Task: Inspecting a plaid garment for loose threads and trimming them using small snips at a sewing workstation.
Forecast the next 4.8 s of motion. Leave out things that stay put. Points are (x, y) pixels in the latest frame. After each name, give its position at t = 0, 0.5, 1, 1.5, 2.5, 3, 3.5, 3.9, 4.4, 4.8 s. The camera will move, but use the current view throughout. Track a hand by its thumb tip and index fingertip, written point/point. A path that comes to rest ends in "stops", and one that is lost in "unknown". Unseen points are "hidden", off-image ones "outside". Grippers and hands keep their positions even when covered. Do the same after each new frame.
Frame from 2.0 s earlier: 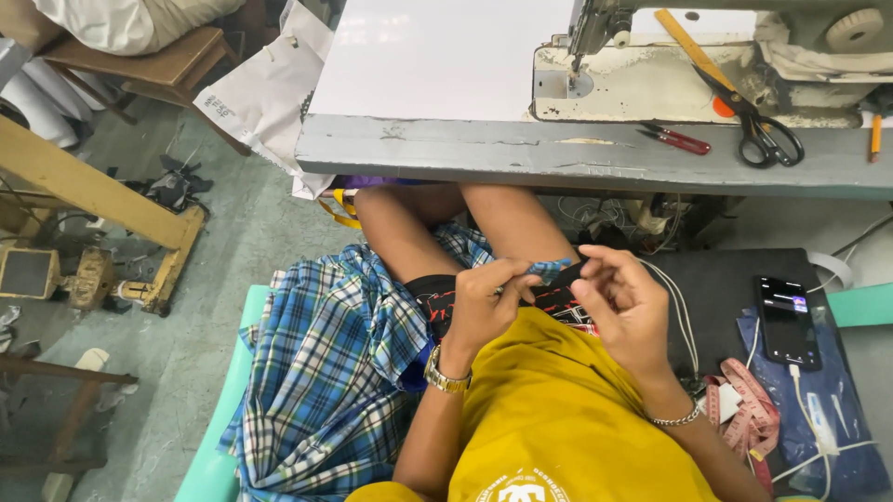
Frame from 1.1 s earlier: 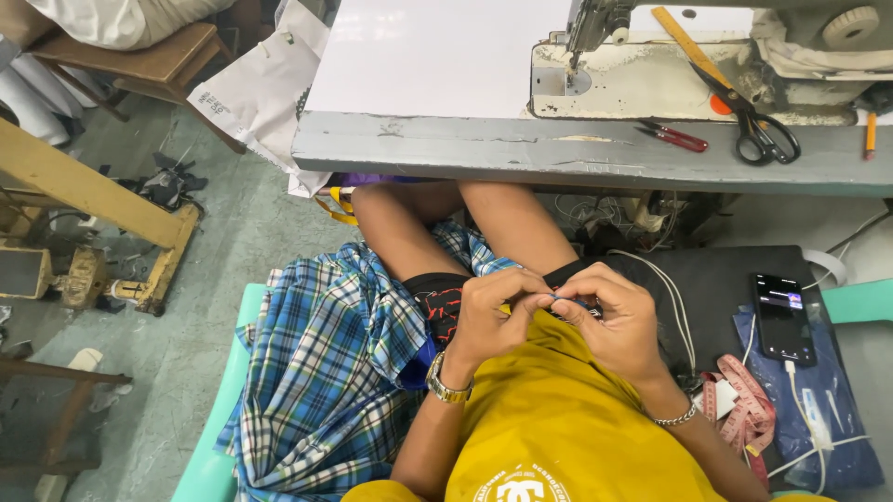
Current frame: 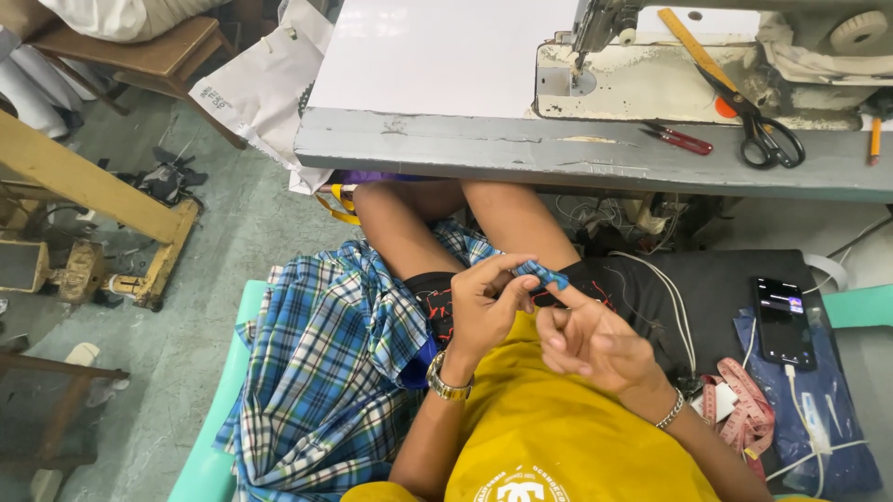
narrow blue plaid fabric strip: (541, 275) (551, 271) (543, 288) (544, 296) (544, 287) (555, 295) (561, 301) (556, 301) (549, 297) (558, 302)
left hand: (537, 272)/(537, 257) (541, 270)/(543, 275) (536, 282)/(541, 265) (528, 299)/(532, 273) (536, 284)/(539, 275) (559, 294)/(557, 286) (556, 296)/(554, 295) (554, 294)/(551, 295) (555, 297)/(544, 299) (554, 303)/(555, 289)
right hand: (599, 346)/(536, 280) (628, 332)/(553, 276) (636, 354)/(544, 297) (653, 357)/(568, 315) (577, 294)/(567, 273) (555, 298)/(558, 300) (557, 299)/(557, 299) (555, 300)/(558, 302) (554, 297)/(549, 295) (595, 292)/(585, 299)

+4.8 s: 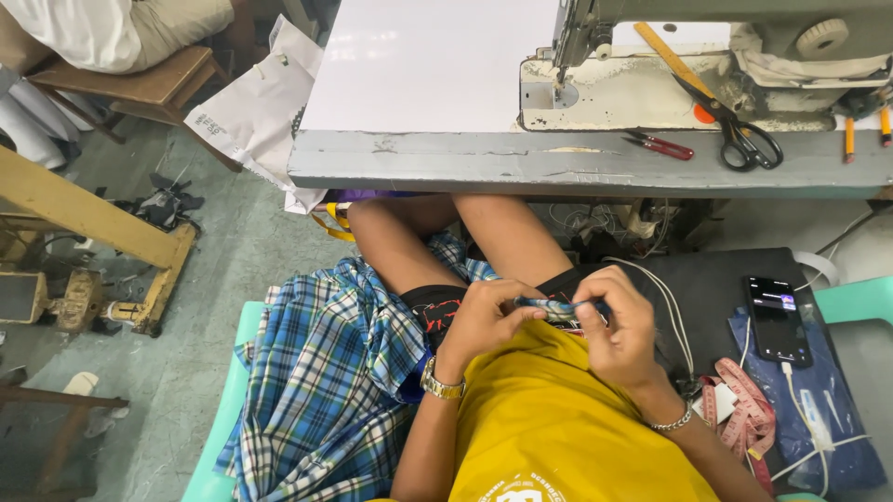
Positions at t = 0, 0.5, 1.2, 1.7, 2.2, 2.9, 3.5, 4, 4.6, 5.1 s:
narrow blue plaid fabric strip: (550, 308) (693, 315) (373, 286) (460, 199) (544, 231) (568, 255) (559, 272) (560, 290) (542, 300) (558, 304)
left hand: (547, 309)/(548, 295) (535, 311)/(522, 295) (331, 255)/(310, 249) (468, 207)/(482, 205) (560, 270)/(573, 271) (578, 290)/(578, 264) (566, 258)/(560, 248) (561, 261)/(559, 280) (542, 272)/(534, 284) (565, 314)/(583, 281)

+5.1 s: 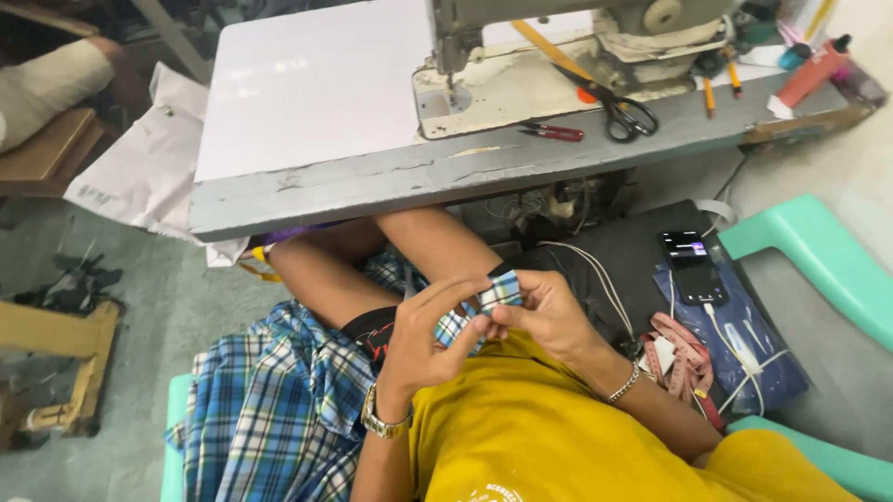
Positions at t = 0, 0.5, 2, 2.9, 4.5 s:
narrow blue plaid fabric strip: (481, 304) (471, 289) (476, 341) (481, 312) (664, 251)
left hand: (484, 315)/(493, 279) (488, 308)/(485, 295) (479, 381)/(494, 296) (479, 321)/(467, 328) (516, 290)/(498, 276)
right hand: (487, 313)/(487, 304) (485, 313)/(493, 310) (473, 379)/(480, 369) (492, 313)/(507, 321) (695, 206)/(769, 234)

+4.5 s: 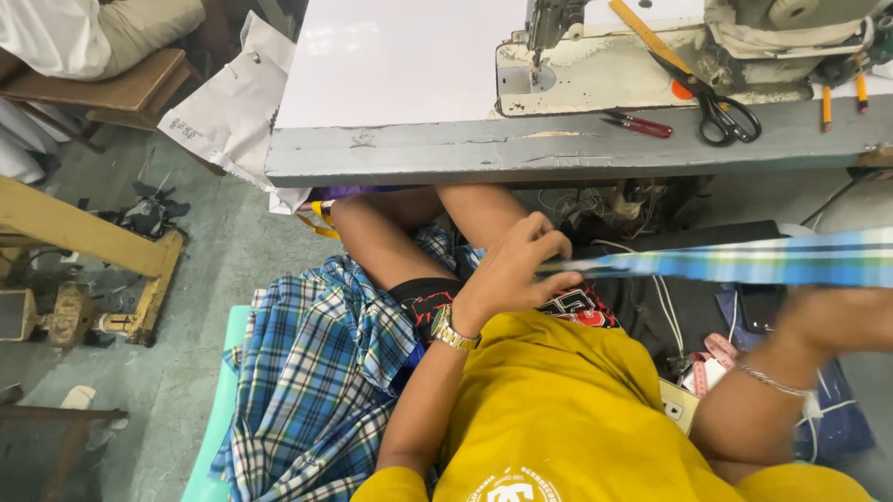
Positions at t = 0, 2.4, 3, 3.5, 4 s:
narrow blue plaid fabric strip: (754, 261) (274, 318) (467, 127) (518, 213) (532, 233)
left hand: (580, 277)/(562, 259) (68, 202)/outside outside/(461, 1) (510, 205)/(509, 184) (533, 234)/(529, 220)
right hand: (797, 219)/(882, 262) (533, 230)/(524, 219) (489, 246)/(495, 258) (524, 267)/(517, 258) (535, 238)/(543, 233)

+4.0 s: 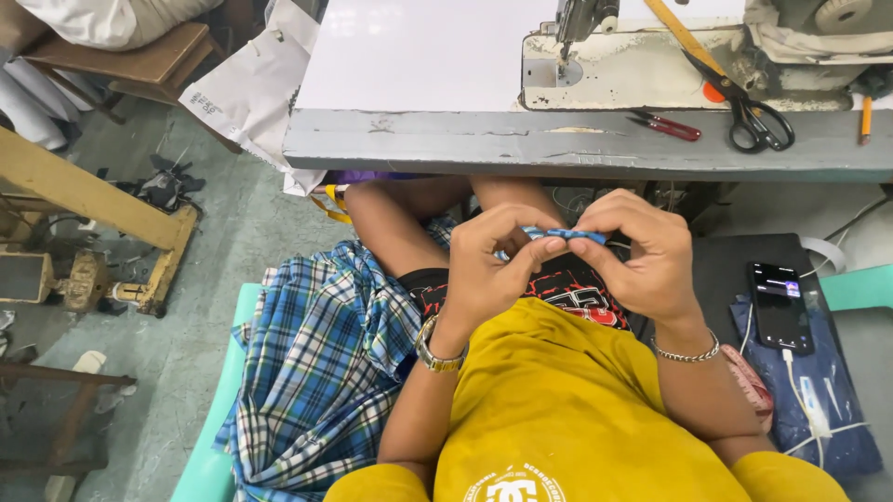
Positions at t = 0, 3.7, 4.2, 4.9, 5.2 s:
narrow blue plaid fabric strip: (561, 236) (513, 137) (508, 129) (471, 110) (581, 118)
left hand: (563, 237)/(560, 222) (549, 28)/(542, 36) (535, 7)/(530, 14) outside (582, 90)/(585, 93)

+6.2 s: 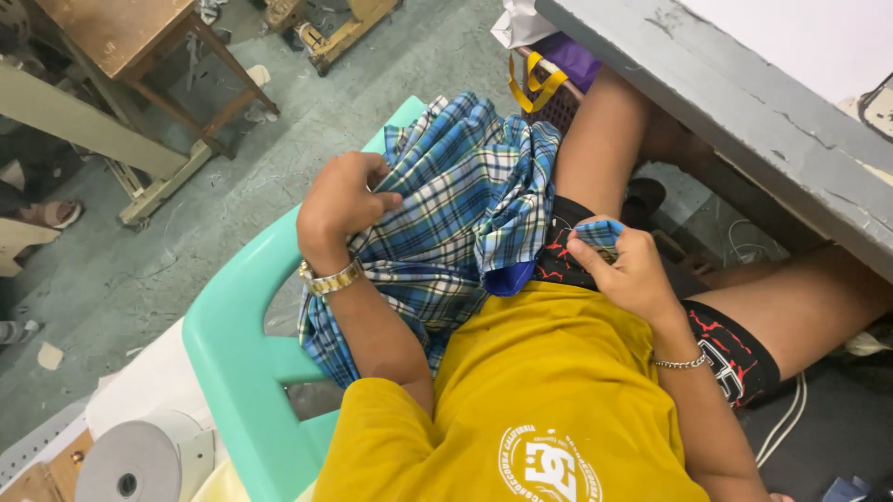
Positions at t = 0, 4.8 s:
narrow blue plaid fabric strip: (600, 234) (505, 169)
left hand: (397, 202)/(386, 187) (456, 255)/(475, 128)
right hand: (571, 239)/(572, 238) (493, 190)/(456, 135)

